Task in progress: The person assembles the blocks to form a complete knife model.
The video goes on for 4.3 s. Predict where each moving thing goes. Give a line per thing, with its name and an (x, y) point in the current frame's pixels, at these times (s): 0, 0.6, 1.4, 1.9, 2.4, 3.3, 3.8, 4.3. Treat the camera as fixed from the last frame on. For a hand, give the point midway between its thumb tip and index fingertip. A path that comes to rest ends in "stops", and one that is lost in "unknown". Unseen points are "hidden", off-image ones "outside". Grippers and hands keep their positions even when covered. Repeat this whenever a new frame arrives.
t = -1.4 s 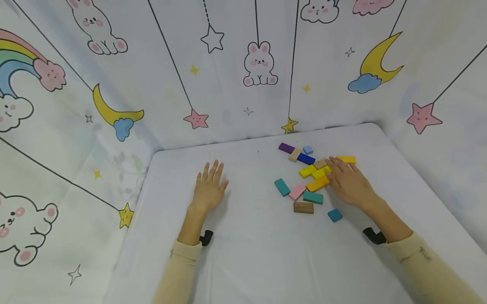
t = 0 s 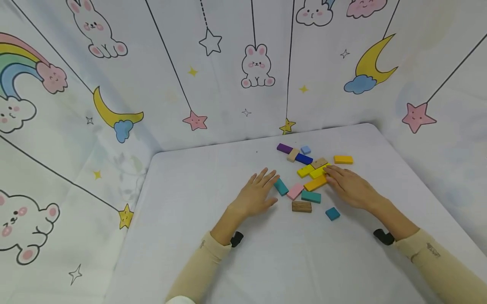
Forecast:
long orange block: (316, 182) (316, 182) (316, 182) (315, 182) (306, 181) (290, 177) (280, 175) (267, 173)
long yellow block: (320, 171) (320, 171) (322, 171) (322, 171) (322, 170) (316, 172) (310, 173) (301, 174)
left hand: (280, 188) (305, 199) (323, 201) (320, 198) (310, 195) (295, 190) (286, 187) (274, 185)
right hand: (329, 175) (328, 175) (324, 180) (324, 179) (323, 179) (316, 181) (309, 182) (301, 183)

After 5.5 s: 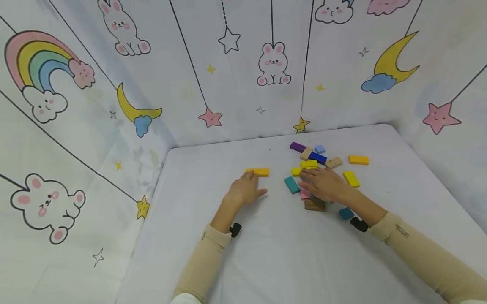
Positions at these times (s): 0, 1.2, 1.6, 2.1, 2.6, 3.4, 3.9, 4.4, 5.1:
long orange block: (257, 172) (244, 171) (242, 171) hidden hidden (241, 172) stops
long yellow block: (304, 171) (291, 170) (283, 171) (276, 171) (272, 170) hidden hidden (264, 169) (264, 170)
left hand: (263, 183) (250, 181) (247, 181) unknown
right hand: (302, 180) (287, 179) (281, 179) (272, 180) (267, 179) unknown

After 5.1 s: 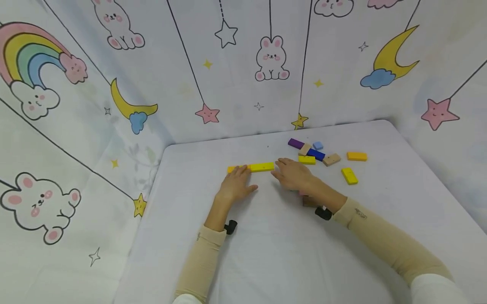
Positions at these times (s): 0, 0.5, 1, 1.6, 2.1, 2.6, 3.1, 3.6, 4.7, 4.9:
short yellow block: (307, 159) (307, 159) (307, 159) (307, 159) (305, 160) (300, 161) (297, 162) (290, 164) (283, 165) (282, 165)
left hand: (255, 178) (262, 179) (265, 181) stops
right hand: (276, 167) (289, 167) (303, 165) (304, 168) (302, 171) (298, 172) (294, 173) (289, 174) (282, 176) (280, 176)

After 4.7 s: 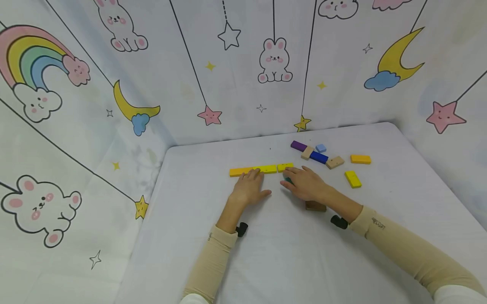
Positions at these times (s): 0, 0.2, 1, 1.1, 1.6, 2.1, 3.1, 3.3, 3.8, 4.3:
teal rectangular block: (291, 182) (291, 182) (291, 182) (291, 182) (291, 182) (292, 182) (302, 180) (302, 179) (303, 178) (305, 174)
right hand: (285, 178) (283, 178) (286, 180) (287, 181) (291, 189) (294, 189) (300, 191) (300, 191) (300, 187) (301, 184)

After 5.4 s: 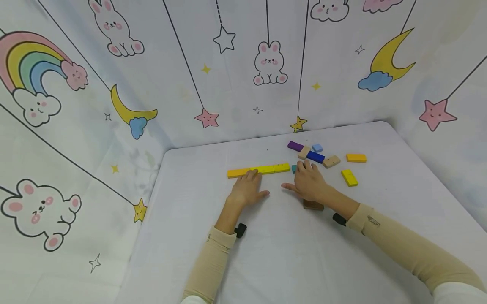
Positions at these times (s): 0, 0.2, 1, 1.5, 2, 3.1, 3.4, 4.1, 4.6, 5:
right hand: (295, 182) (294, 182) (292, 179) (292, 177) (291, 175) (290, 175) (290, 175) (292, 173) (310, 165) (323, 165)

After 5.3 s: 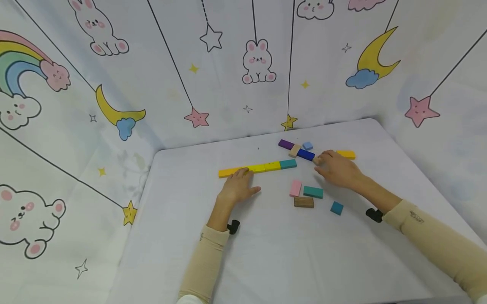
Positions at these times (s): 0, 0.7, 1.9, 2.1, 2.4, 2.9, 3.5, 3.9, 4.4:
light natural wood block: (321, 159) (322, 159) (313, 162) (312, 162) (310, 163) (308, 162) stops
right hand: (319, 165) (323, 175) (311, 175) stops

